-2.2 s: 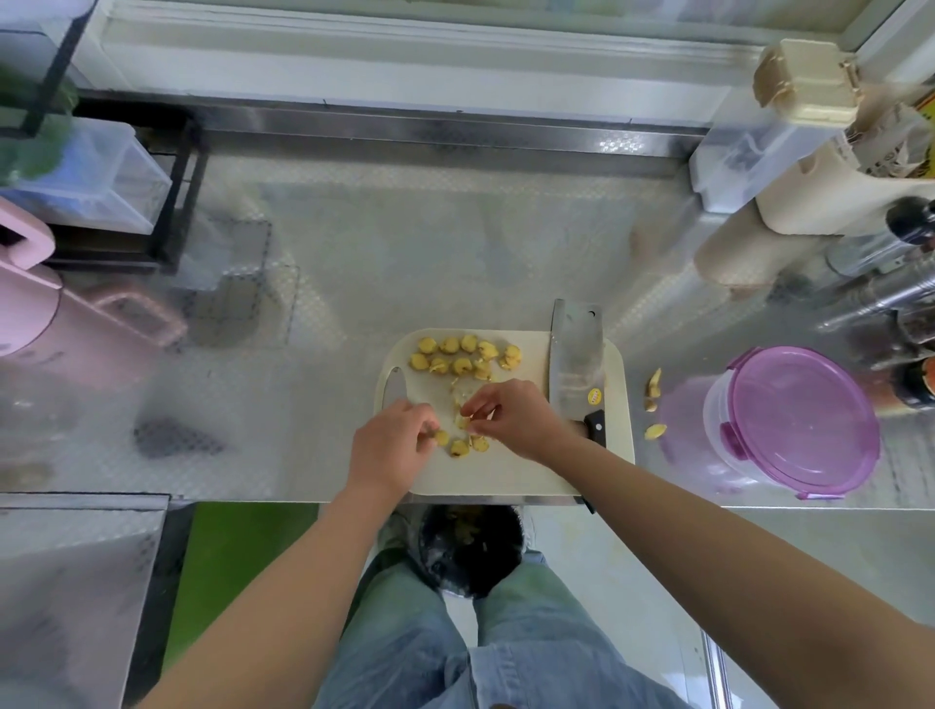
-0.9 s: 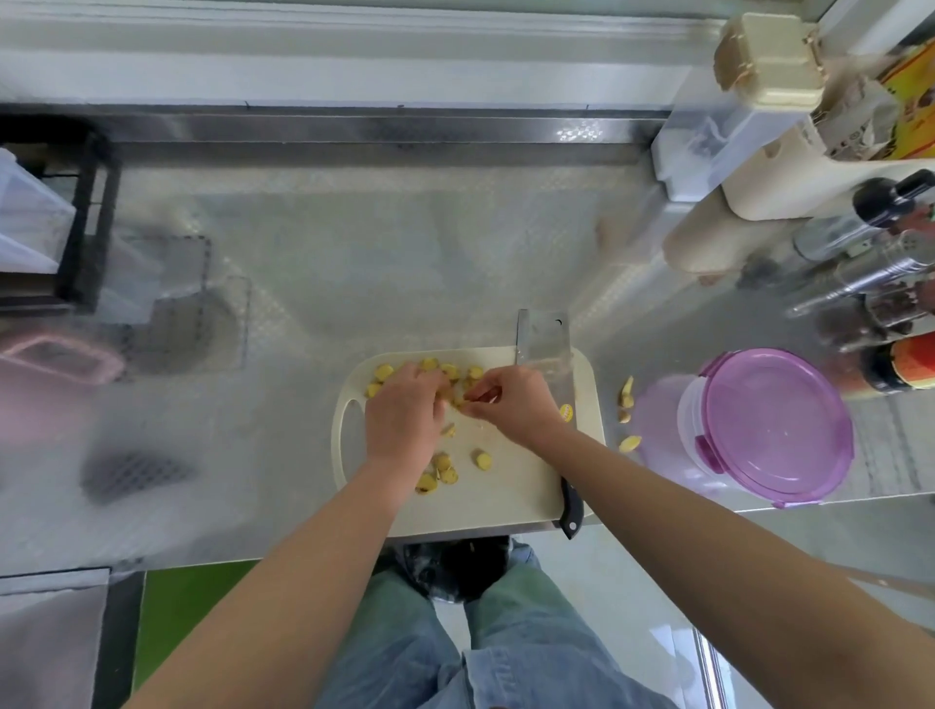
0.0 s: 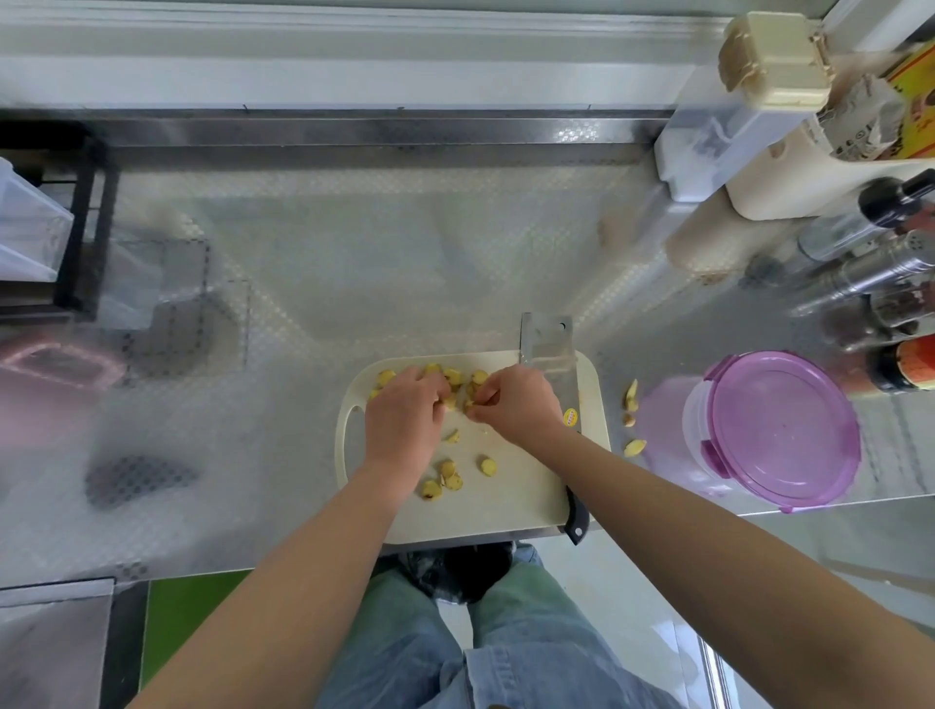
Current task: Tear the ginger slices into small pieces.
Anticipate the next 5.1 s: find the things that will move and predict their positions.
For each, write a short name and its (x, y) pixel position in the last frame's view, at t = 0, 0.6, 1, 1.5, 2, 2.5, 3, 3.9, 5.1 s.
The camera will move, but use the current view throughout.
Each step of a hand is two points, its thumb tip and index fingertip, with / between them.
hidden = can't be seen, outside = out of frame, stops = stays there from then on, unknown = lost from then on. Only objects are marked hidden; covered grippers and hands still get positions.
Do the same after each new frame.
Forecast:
small stack of ginger slices: (430, 490) (430, 490) (430, 490) (430, 490) (430, 490) (430, 490) (434, 487) (452, 461) (443, 456)
left hand: (438, 400)/(444, 394) (445, 440)/(444, 432) (423, 452)/(426, 448) (421, 454)/(425, 451) (427, 458)/(429, 453) (419, 473)/(423, 471) (430, 484)/(428, 474) (444, 463)/(447, 456) (438, 457)/(434, 455)
right hand: (474, 412)/(476, 406) (487, 465)/(485, 454) (453, 436)/(444, 430) (456, 428)/(454, 430) (457, 460)/(459, 458) (447, 467)/(441, 457) (444, 474)/(444, 469) (457, 466)/(458, 443) (447, 457)/(455, 447)

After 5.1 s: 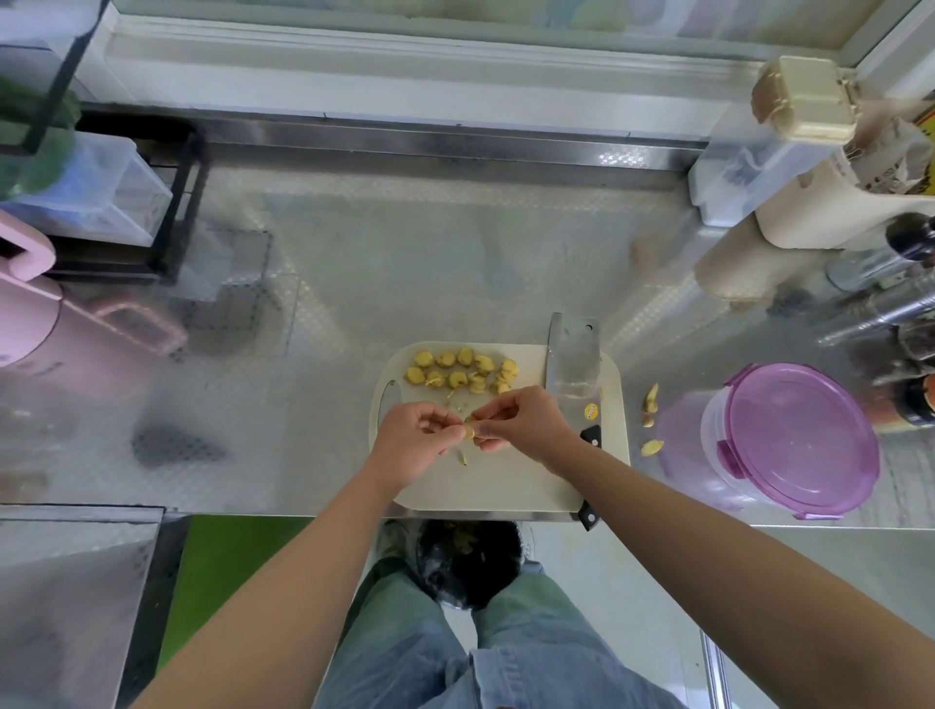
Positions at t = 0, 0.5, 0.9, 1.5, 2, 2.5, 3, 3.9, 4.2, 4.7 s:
small stack of ginger slices: (469, 430) (454, 430) (427, 421) (427, 407) (428, 408) (430, 402) (431, 396) (436, 402) (415, 404) (388, 417)
left hand: (464, 430)/(461, 428) (451, 426)/(446, 426) (431, 419)/(421, 420) (427, 403)/(420, 405) (427, 404)/(420, 405) (430, 400)/(424, 400) (431, 395)/(424, 398) (432, 397)/(425, 399) (416, 404)/(410, 407) (390, 410)/(384, 416)
right hand: (473, 431)/(481, 424) (466, 430)/(467, 418) (456, 457)/(469, 450) (453, 419)/(455, 411) (456, 438)/(450, 419) (463, 420)/(454, 410) (494, 431)/(490, 431) (506, 426)/(508, 424) (465, 430)/(463, 427) (438, 433)/(429, 422)

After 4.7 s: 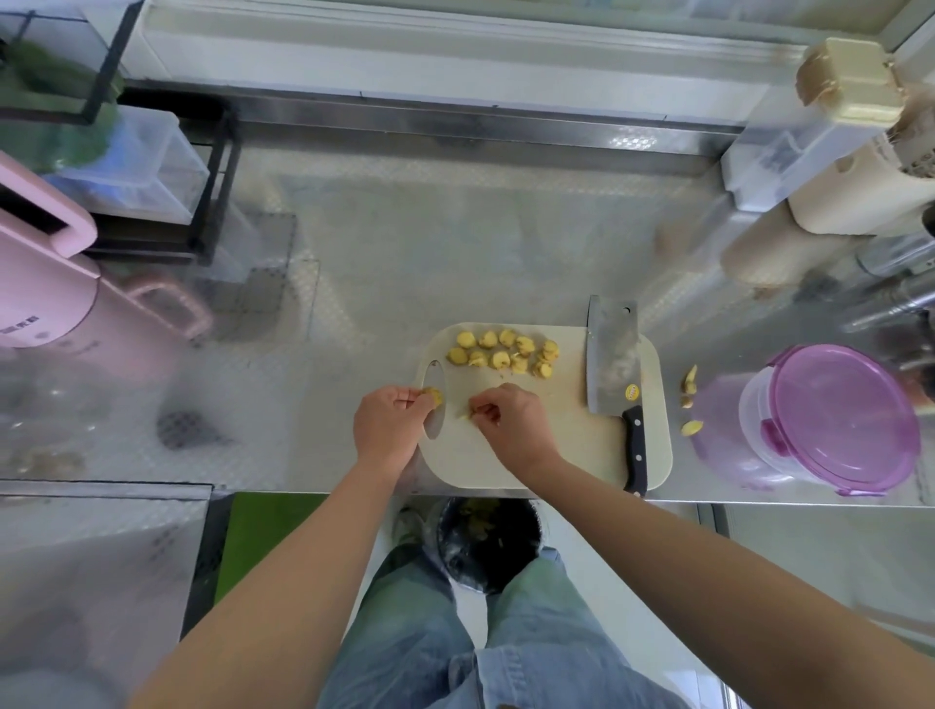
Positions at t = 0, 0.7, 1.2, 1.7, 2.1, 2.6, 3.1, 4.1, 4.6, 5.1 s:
steel cleaver with black handle: (614, 373) (614, 373) (614, 373) (614, 373) (614, 373) (615, 371) (607, 373) (609, 349) stops
small stack of ginger slices: (434, 396) (471, 392) (500, 387) (481, 386) hidden hidden hidden hidden hidden hidden
left hand: (436, 389)/(429, 396) (472, 391)/(466, 394) (499, 381)/(495, 383) (471, 375)/(470, 376) (490, 358)/(491, 358) (549, 340)/(542, 335) (546, 345)/(549, 336) (524, 346)/(537, 337) (544, 348)/(547, 344) (554, 329)/(553, 329)
right hand: (482, 412)/(472, 402) (506, 394)/(497, 386) (501, 388)/(506, 385) (498, 383)/(495, 381) (597, 366)/(595, 365) (618, 405)/(642, 382) (614, 403)/(640, 376) (556, 350)/(562, 348) (563, 355)/(570, 347) (558, 349)/(558, 336)

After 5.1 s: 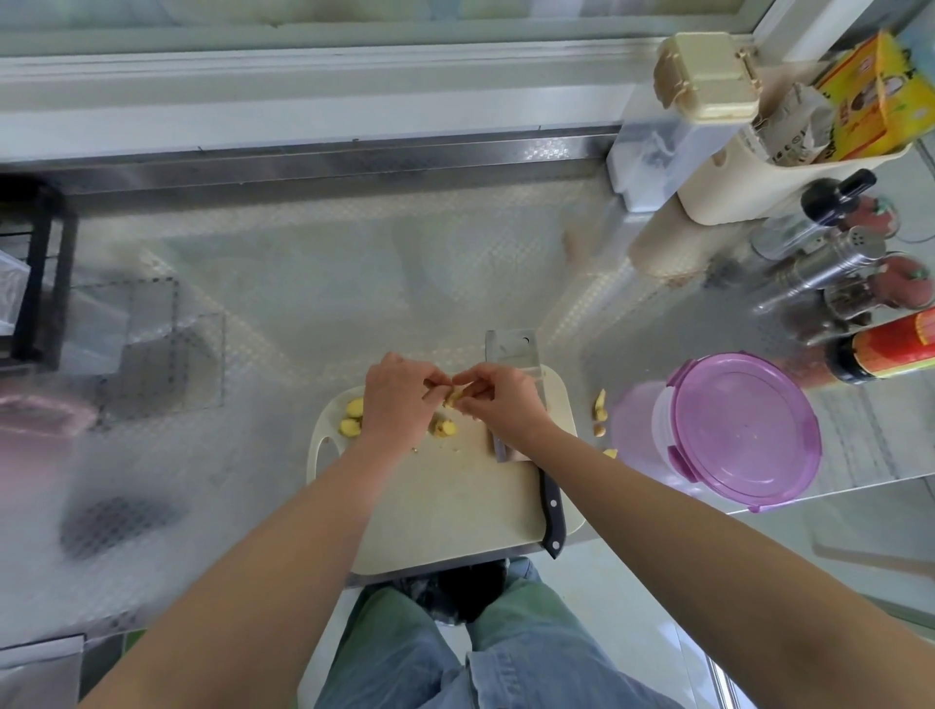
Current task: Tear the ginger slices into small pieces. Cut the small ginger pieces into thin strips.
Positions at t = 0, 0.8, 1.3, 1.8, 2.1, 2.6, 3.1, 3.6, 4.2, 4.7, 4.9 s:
steel cleaver with black handle: (519, 364) (519, 364) (519, 364) (519, 364) (519, 364) (519, 364) (519, 364) (519, 364) (519, 364) (513, 402) (525, 392)
small yellow ginger piece: (453, 392) (454, 411) (449, 413) (449, 409) (451, 408) (455, 405) (462, 439) (461, 474) (489, 488) (495, 482) (500, 474)
left hand: (448, 381)/(450, 380) (417, 426)/(429, 429) (421, 430)/(431, 429) (430, 435)/(433, 433) (432, 441)/(432, 437) (427, 425)/(428, 426) (452, 445)/(456, 440) (459, 470)/(457, 464) (490, 493)/(487, 486) (497, 473)/(493, 477) (503, 467)/(498, 476)
right hand: (457, 402)/(456, 386) (452, 415)/(457, 417) (451, 414)/(455, 414) (450, 412)/(452, 411) (454, 413)/(456, 413) (454, 409)/(459, 409) (464, 446)/(473, 435) (463, 474)/(460, 458) (491, 502)/(492, 483) (538, 473)/(553, 443) (570, 460)/(575, 453)

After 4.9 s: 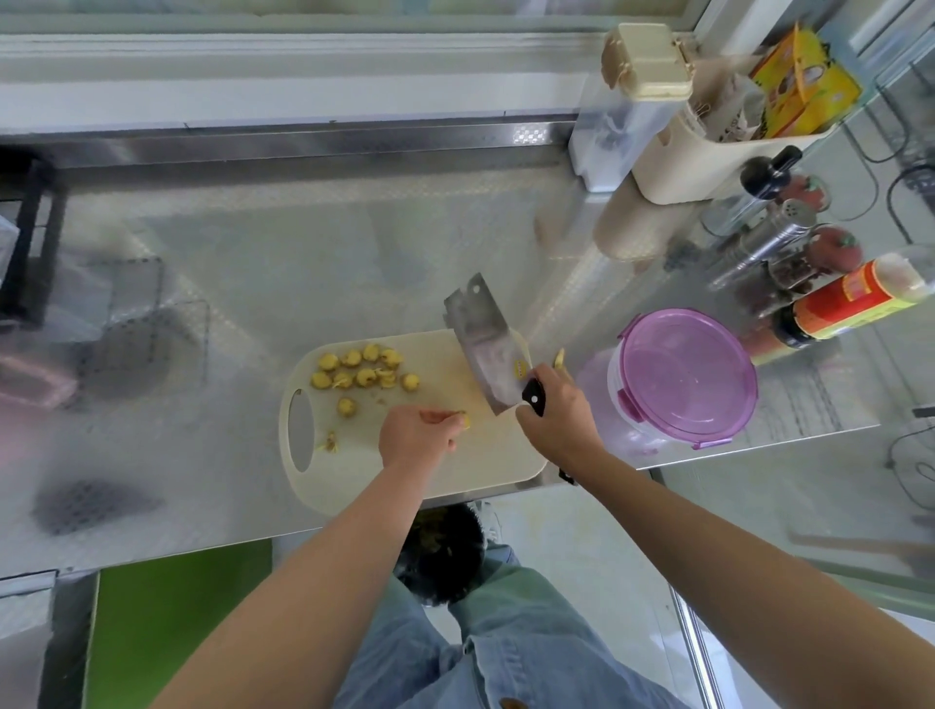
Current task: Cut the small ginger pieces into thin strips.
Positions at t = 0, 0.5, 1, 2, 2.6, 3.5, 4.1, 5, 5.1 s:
steel cleaver with black handle: (494, 360) (490, 377) (483, 382) (474, 392) (474, 386) (474, 379) (470, 388) stops
right hand: (527, 405)/(531, 397) (515, 413)/(518, 414) (507, 411)/(516, 413) (500, 424)/(505, 424) (495, 414)/(506, 416) (498, 413)/(503, 408) (493, 419)/(501, 421) stops

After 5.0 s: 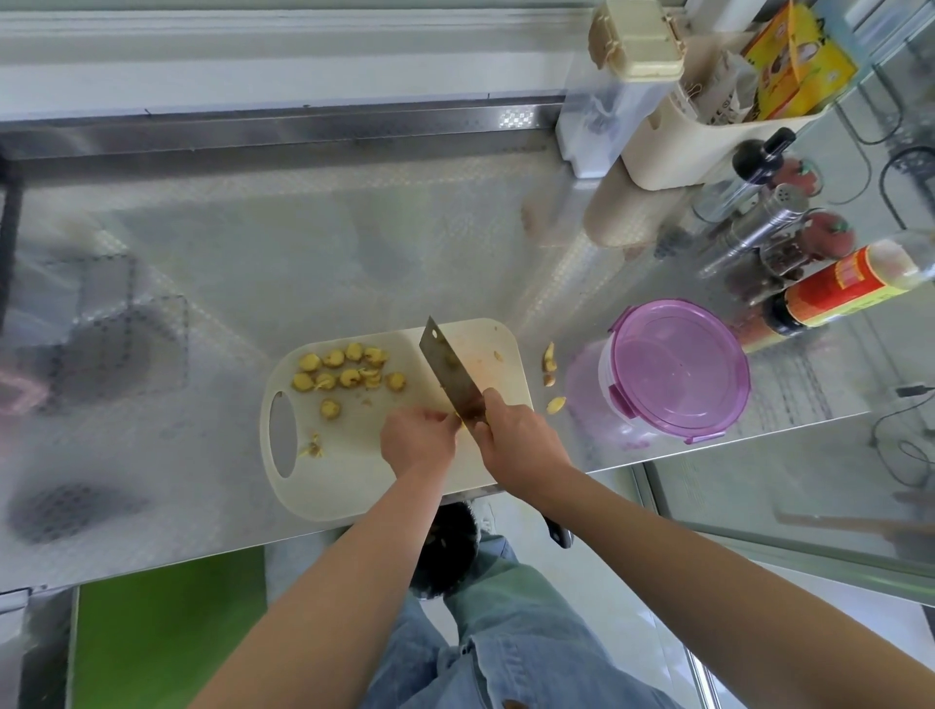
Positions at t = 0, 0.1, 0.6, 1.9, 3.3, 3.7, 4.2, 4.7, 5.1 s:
steel cleaver with black handle: (459, 383) (460, 386) (451, 385) (457, 376) (457, 386) (450, 388) (447, 383) (469, 369) (482, 376)
left hand: (461, 415)/(459, 428) (465, 411)/(458, 424) (456, 414)/(457, 426) (454, 423)/(459, 425) (455, 418)/(459, 422) (449, 419)/(456, 422) (449, 419)/(456, 420) (441, 419)/(453, 426) (386, 386)/(385, 382)
right hand: (483, 418)/(489, 418) (487, 423)/(491, 421) (482, 423)/(480, 418) (476, 410)/(484, 409) (478, 423)/(484, 424) (481, 430)/(478, 424) (475, 423)/(475, 420) (482, 399)/(492, 400) (493, 401)/(499, 407)

